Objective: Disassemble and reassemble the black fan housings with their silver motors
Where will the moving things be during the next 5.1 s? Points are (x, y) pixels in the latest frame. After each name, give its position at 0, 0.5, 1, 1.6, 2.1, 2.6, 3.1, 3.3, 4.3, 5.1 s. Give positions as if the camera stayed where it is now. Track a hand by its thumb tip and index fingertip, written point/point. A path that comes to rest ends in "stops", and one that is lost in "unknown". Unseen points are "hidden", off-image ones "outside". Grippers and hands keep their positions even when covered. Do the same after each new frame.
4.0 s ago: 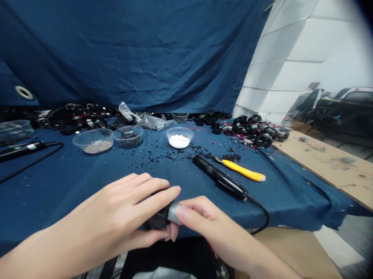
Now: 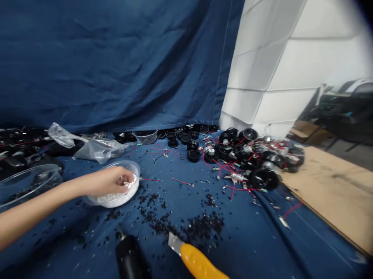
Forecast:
silver motor with red and black wires: hidden (259, 244) (261, 256) stops
left hand: (127, 190)/(127, 188) (127, 184)/(128, 179) (87, 206)/(96, 195) (42, 267)/(57, 255) outside outside outside outside outside outside

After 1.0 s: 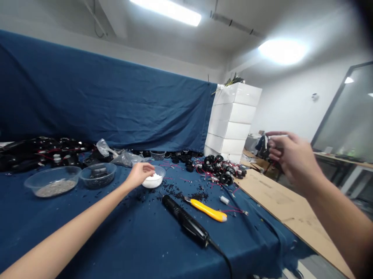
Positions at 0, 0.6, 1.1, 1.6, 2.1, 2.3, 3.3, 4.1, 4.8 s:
silver motor with red and black wires: hidden (145, 211) (145, 211) (146, 212) (148, 212) (148, 216) (136, 190) (144, 191) (157, 186)
left hand: (156, 173)/(156, 171) (137, 197)/(138, 196) (142, 203)/(143, 204) (142, 205)/(143, 205) (143, 210)/(143, 211) (144, 215)/(143, 215) (134, 193)/(135, 194) (144, 203)/(145, 202) (144, 205)/(144, 204)

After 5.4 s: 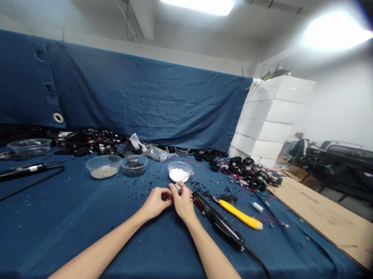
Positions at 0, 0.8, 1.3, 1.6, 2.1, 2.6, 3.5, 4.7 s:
silver motor with red and black wires: (178, 188) (175, 194) (174, 195) (175, 194) (174, 195) (173, 194) (175, 194) (171, 196)
right hand: (171, 185)/(172, 184) (168, 192)/(171, 194) (167, 193)/(170, 196) (167, 194)/(170, 195) (166, 195)/(170, 197) (166, 196)/(170, 198) (167, 197)/(170, 196) (166, 196)/(173, 193)

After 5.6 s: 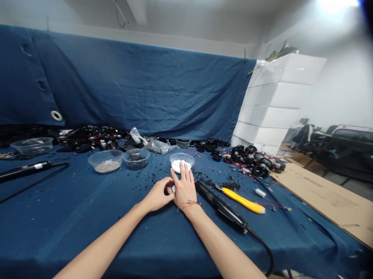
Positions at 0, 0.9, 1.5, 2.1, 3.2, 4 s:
left hand: (179, 190)/(178, 186) (176, 186)/(175, 184) (175, 188)/(173, 185) (175, 189)/(173, 184) (174, 187)/(173, 180) (175, 187)/(173, 181)
right hand: (167, 185)/(171, 169) (168, 186)/(170, 169) (169, 186)/(172, 172) (168, 187)/(171, 172) (170, 188)/(173, 177) (173, 185)/(172, 175)

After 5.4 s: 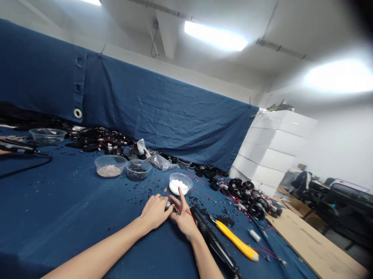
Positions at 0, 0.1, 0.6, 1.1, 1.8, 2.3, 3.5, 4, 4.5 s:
right hand: (170, 205)/(171, 194) (177, 199)/(172, 194) (184, 194)/(174, 194) (182, 195)/(175, 194) (180, 195)/(173, 195) (173, 198)/(169, 196) (168, 209)/(172, 206) (167, 212)/(172, 207) (167, 215)/(171, 208)

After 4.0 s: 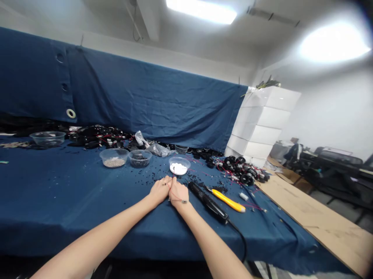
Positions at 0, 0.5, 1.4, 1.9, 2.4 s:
left hand: (173, 189)/(174, 182) (175, 189)/(175, 183) (178, 186)/(174, 185) (176, 183)/(174, 187) (168, 178)/(173, 183)
right hand: (170, 188)/(173, 184) (170, 190)/(173, 185) (173, 180)/(175, 181) (176, 176)/(177, 185) (179, 179)/(175, 184)

